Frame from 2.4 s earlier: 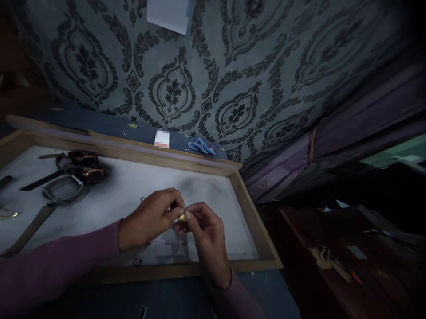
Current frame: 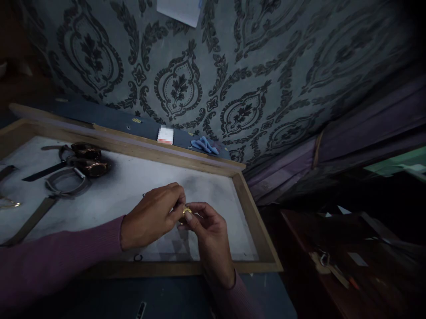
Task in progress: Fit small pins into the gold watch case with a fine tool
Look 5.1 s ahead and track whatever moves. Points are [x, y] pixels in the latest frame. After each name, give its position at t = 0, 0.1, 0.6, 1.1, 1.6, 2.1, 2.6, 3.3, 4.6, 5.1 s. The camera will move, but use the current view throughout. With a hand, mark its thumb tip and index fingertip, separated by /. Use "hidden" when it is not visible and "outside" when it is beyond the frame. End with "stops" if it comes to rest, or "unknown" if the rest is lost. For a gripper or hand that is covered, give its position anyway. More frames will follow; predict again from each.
left hand: [182, 204]/[182, 210] [182, 204]/[182, 210] [180, 206]/[183, 210] [182, 206]/[186, 211] [188, 204]/[188, 212] [189, 204]/[189, 214] [189, 206]/[189, 214] [191, 213]/[188, 215] [199, 208]/[189, 214] [195, 212]/[189, 213]
right hand: [185, 211]/[184, 208] [185, 211]/[184, 207] [184, 213]/[184, 210] [186, 212]/[187, 209] [189, 212]/[188, 209] [190, 211]/[189, 210] [189, 211]/[189, 211] [189, 212]/[188, 215] stops

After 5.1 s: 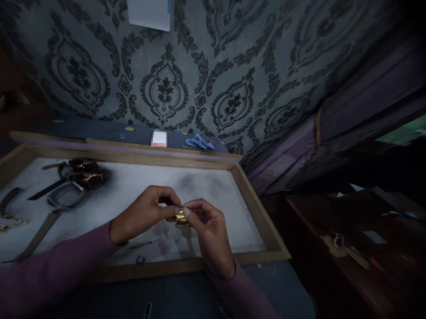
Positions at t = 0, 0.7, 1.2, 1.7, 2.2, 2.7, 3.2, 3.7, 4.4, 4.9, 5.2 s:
thin silver metal tool: [142, 245] [142, 245] [153, 243] [166, 211] [173, 212] stops
left hand: [186, 208]/[182, 210] [145, 240]/[144, 248] [142, 240]/[146, 248] [171, 212]/[172, 215] [179, 214]/[181, 215] [177, 213]/[180, 216] [176, 213]/[179, 217] [175, 214]/[177, 219] stops

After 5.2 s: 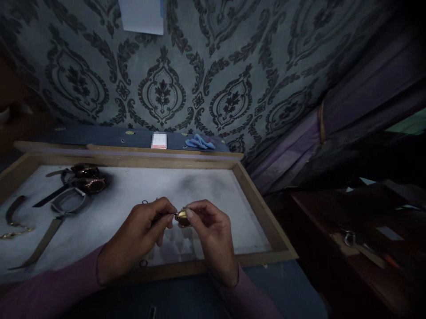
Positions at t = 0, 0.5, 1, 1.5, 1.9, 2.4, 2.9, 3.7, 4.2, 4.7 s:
gold watch case: [183, 217] [183, 218] [184, 217] [184, 218] [184, 218] [184, 219] [184, 219] [183, 219] [182, 221] [177, 225]
left hand: [174, 216]/[176, 222] [174, 206]/[177, 209] [176, 212]/[175, 226] [175, 214]/[176, 223] [176, 215]/[177, 223] [177, 215]/[178, 224] [182, 208]/[179, 212] [173, 215]/[174, 227] [179, 213]/[177, 223] [176, 217]/[172, 228]
right hand: [185, 209]/[185, 213] [185, 209]/[185, 212] [186, 208]/[186, 211] [186, 209]/[186, 212] [185, 209]/[186, 213] [185, 210]/[185, 214] [186, 210]/[185, 214] [185, 210]/[185, 214] [183, 212]/[183, 216] [177, 215]/[178, 220]

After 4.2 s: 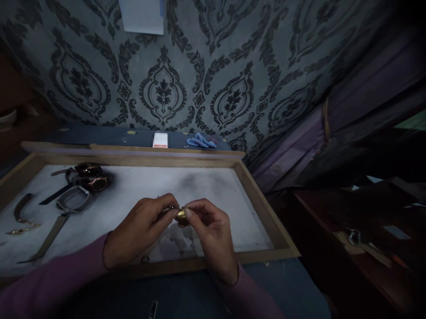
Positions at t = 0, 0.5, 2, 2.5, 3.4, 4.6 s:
gold watch case: [182, 217] [178, 221] [172, 232] [172, 233] [172, 230] [171, 230]
thin silver metal tool: [171, 208] [168, 210] [165, 221] [161, 219] [157, 215] [156, 212]
left hand: [179, 210]/[178, 220] [177, 214]/[173, 225] [171, 225]/[162, 237] [172, 223]/[160, 236] [164, 219]/[163, 227] [164, 214]/[161, 222]
right hand: [183, 209]/[184, 213] [177, 212]/[178, 216] [169, 224]/[170, 226] stops

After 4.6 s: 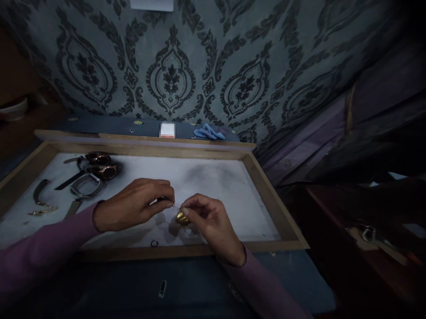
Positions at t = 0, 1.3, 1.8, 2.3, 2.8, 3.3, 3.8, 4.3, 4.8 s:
gold watch case: [182, 217] [181, 219] [181, 218] [182, 219] [183, 218] [184, 217] [179, 212] [180, 210] [182, 208]
thin silver metal tool: [166, 200] [169, 204] [169, 204] [168, 203] [169, 202] [170, 199] [108, 172] [90, 192] [100, 203]
left hand: [174, 202]/[172, 210] [176, 207]/[169, 213] [176, 207]/[168, 217] [178, 207]/[169, 218] [179, 204]/[171, 215] [180, 202]/[171, 212] [113, 170]/[108, 179] [87, 197]/[84, 204] [90, 208]/[92, 213]

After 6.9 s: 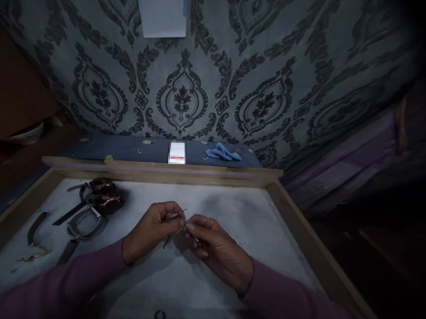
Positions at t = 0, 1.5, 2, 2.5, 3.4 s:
gold watch case: [196, 241] [192, 224] [188, 228] [185, 233] [183, 235]
thin silver metal tool: [179, 213] [174, 220] [179, 221] [177, 223] [174, 226]
left hand: [191, 221]/[184, 225] [180, 214]/[174, 229] [182, 219]/[177, 234] [180, 225]/[179, 238] [180, 229]/[177, 237]
right hand: [185, 225]/[190, 230] [192, 220]/[189, 211] [188, 224]/[183, 219] [183, 227]/[184, 223] [182, 229]/[182, 224]

